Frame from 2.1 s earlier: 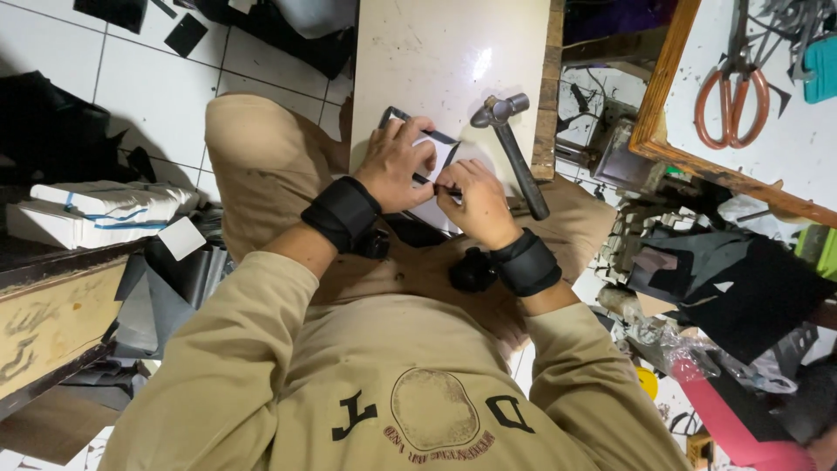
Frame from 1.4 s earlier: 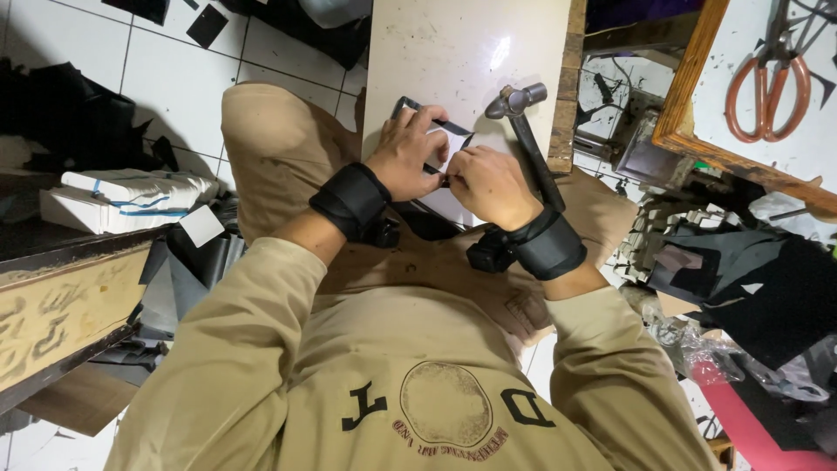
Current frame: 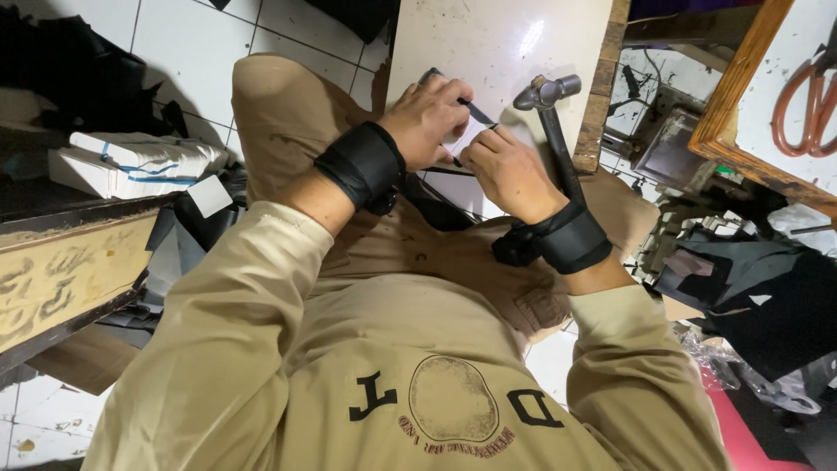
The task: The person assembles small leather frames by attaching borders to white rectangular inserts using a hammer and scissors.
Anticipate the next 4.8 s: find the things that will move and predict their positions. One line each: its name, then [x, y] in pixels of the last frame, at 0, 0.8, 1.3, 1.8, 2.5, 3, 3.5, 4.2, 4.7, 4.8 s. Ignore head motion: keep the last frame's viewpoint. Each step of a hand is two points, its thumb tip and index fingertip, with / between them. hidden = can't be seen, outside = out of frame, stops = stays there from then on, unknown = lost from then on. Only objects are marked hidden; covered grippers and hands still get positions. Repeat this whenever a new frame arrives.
black leather panel with white insert: [452, 123] [448, 107] [449, 109] [450, 108] [452, 118] [454, 112] [448, 116] [509, 110] [552, 104] [552, 99]
ball-peen hammer with black handle: [557, 135] [557, 135] [557, 135] [557, 135] [521, 147] [470, 169] [522, 145] [568, 142] hidden hidden
left hand: [448, 159]/[450, 136] [438, 138]/[442, 126] [433, 142]/[437, 131] [430, 145]/[438, 131] [434, 141]/[435, 134] [433, 132]/[439, 130] [438, 158]/[447, 151] [497, 86]/[491, 72] [512, 89]/[510, 35] [499, 82]/[500, 38]
right hand: [474, 166]/[466, 160] [453, 158]/[452, 151] [455, 158]/[447, 152] [456, 151]/[447, 143] [510, 148]/[519, 138] [459, 176]/[469, 151] [506, 150]/[516, 139] [538, 132]/[555, 103] [578, 99]/[571, 105] [581, 96]/[572, 102]

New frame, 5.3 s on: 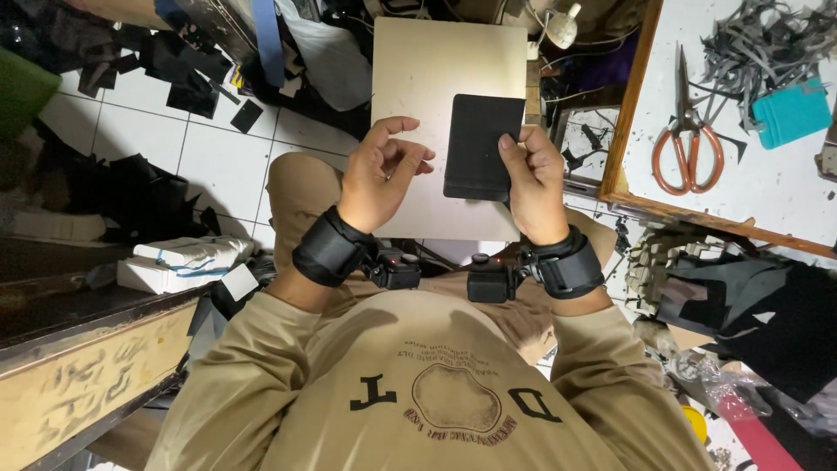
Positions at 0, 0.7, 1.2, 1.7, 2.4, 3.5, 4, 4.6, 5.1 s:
black leather panel with white insert: [483, 148] [470, 154] [455, 162] [428, 165] [427, 168] [425, 168] stops
left hand: [418, 151]/[413, 126] [415, 155]/[414, 135] [437, 170]/[449, 161] [423, 204]/[422, 194] [425, 207]/[419, 197] [423, 208]/[417, 199] [423, 209]/[427, 203] [418, 207]/[428, 203] [423, 213]/[420, 208]
right hand: [503, 140]/[497, 142] [489, 149]/[486, 148] [460, 173]/[457, 161] [435, 214]/[433, 200] [440, 204]/[441, 198] [436, 210]/[438, 207] [436, 213]/[434, 204] [438, 208]/[438, 205] [433, 218]/[429, 206]

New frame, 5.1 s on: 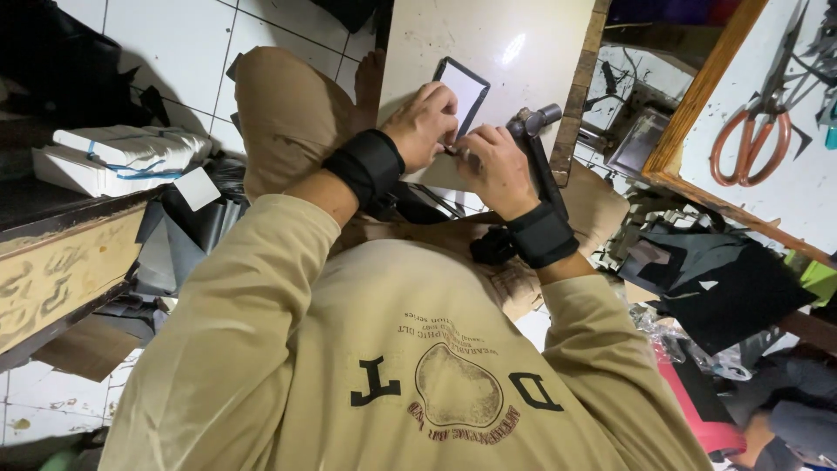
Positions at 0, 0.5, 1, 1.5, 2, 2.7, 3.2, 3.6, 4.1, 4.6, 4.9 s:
ball-peen hammer with black handle: [540, 157] [540, 157] [540, 157] [540, 157] [540, 157] [540, 157] [540, 157] [540, 157] [542, 151] [535, 160] [490, 184]
left hand: [443, 149]/[443, 143] [437, 151]/[443, 152] [438, 133]/[448, 127] [434, 145]/[442, 126] [438, 142]/[443, 128] [433, 141]/[438, 129] [429, 144]/[447, 122] [431, 145]/[447, 119] [442, 145]/[438, 126] [437, 129]/[443, 121] [436, 126]/[443, 121]
right hand: [460, 160]/[459, 145] [461, 159]/[460, 154] [452, 155]/[454, 153] [456, 160]/[453, 155] [453, 161]/[448, 151] [456, 160]/[446, 152] [454, 155]/[451, 145] [456, 151]/[451, 142] [505, 134]/[530, 113] [518, 152]/[530, 140] [468, 174]/[482, 161]

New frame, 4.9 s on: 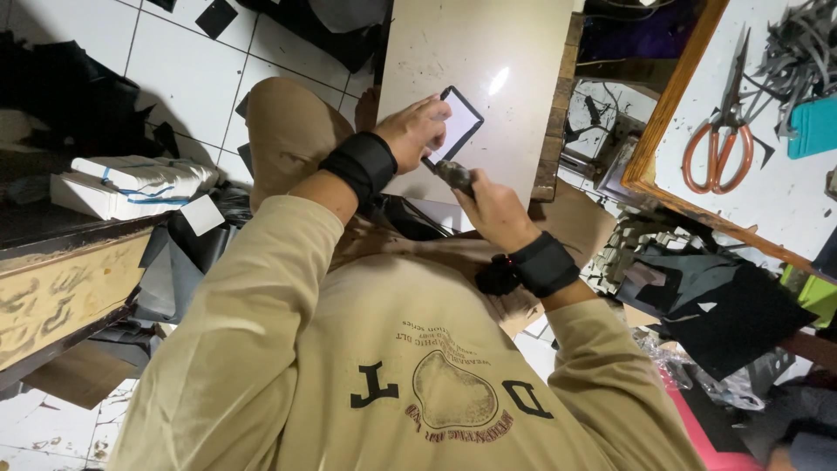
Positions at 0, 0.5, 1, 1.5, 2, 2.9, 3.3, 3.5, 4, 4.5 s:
black leather panel with white insert: [449, 127] [451, 124] [455, 120] [459, 115] [460, 113] [457, 110] [457, 106] [460, 106] [446, 121] [446, 122]
ball-peen hammer with black handle: [471, 188] [476, 175] [533, 166] [535, 100] [507, 78] [513, 122] [510, 140] [517, 139] [522, 118] [515, 109]
left hand: [426, 151]/[432, 145] [426, 156]/[429, 148] [463, 161]/[475, 149] [453, 123]/[459, 98] [453, 114]/[463, 96] [450, 118]/[464, 90] [458, 105]/[464, 100] [475, 100]/[481, 99] [442, 132]/[445, 97] [435, 112]/[447, 92]
right hand: [456, 192]/[469, 179] [461, 176]/[476, 165] [523, 169]/[536, 165] [530, 108]/[529, 97] [506, 85]/[509, 65] [506, 128]/[510, 105] [507, 142]/[509, 120] [512, 142]/[514, 121] [521, 120]/[523, 103] [507, 113]/[510, 95]

